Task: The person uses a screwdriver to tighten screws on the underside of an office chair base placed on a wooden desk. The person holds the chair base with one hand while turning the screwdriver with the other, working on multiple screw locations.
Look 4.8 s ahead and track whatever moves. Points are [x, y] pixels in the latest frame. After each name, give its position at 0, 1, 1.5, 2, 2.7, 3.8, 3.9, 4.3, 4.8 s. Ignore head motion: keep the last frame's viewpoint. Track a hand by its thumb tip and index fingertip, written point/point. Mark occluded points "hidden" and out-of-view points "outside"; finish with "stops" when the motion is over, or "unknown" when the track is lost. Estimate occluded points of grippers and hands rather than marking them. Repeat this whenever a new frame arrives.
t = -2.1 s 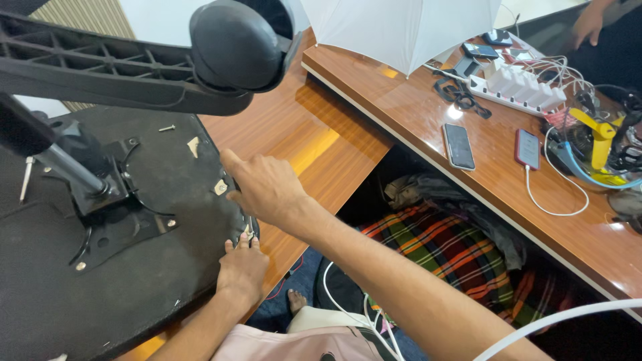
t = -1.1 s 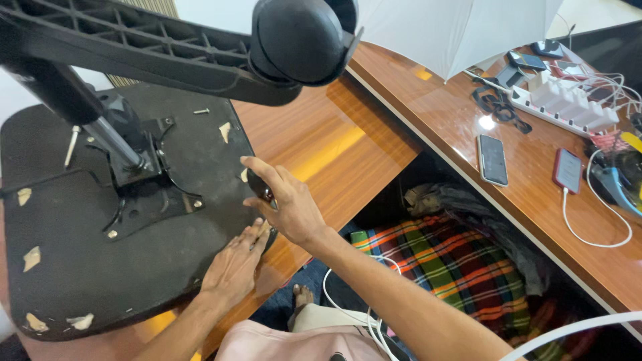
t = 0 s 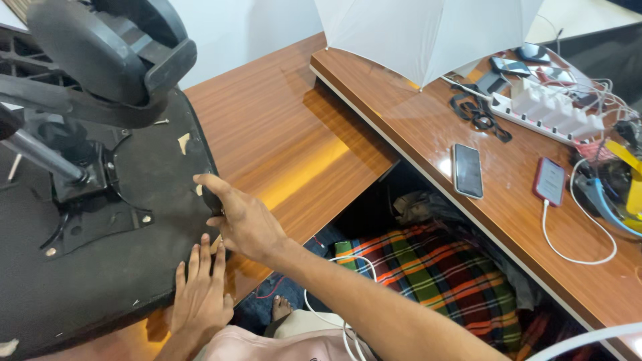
black-handled screwdriver: [214, 205] [200, 209] [205, 201] [189, 214] [197, 205] [199, 209] [194, 209] [202, 207] [218, 199]
right hand: [215, 223]/[200, 175] [193, 230]/[181, 183] [200, 223]/[188, 176] [190, 235]/[171, 189] [195, 223]/[179, 177] [195, 227]/[180, 186] [195, 229]/[171, 191] [197, 222]/[180, 179] [212, 214]/[201, 168]

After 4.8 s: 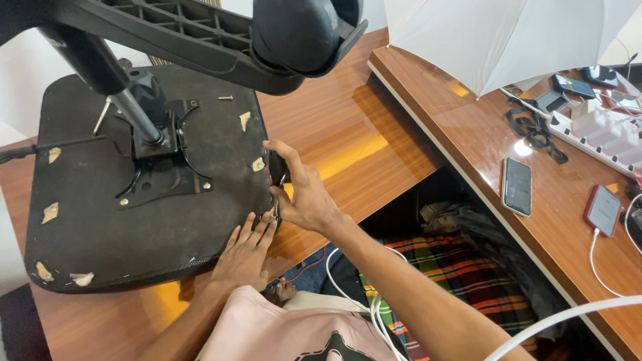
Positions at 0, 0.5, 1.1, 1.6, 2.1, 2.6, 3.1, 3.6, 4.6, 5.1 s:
right hand: [269, 190]/[268, 144] [274, 194]/[273, 151] [285, 195]/[281, 161] [259, 199]/[258, 156] [258, 196]/[258, 150] [269, 202]/[265, 157] [263, 200]/[262, 155] [267, 193]/[280, 144] [268, 195]/[267, 144] [263, 199]/[269, 150]

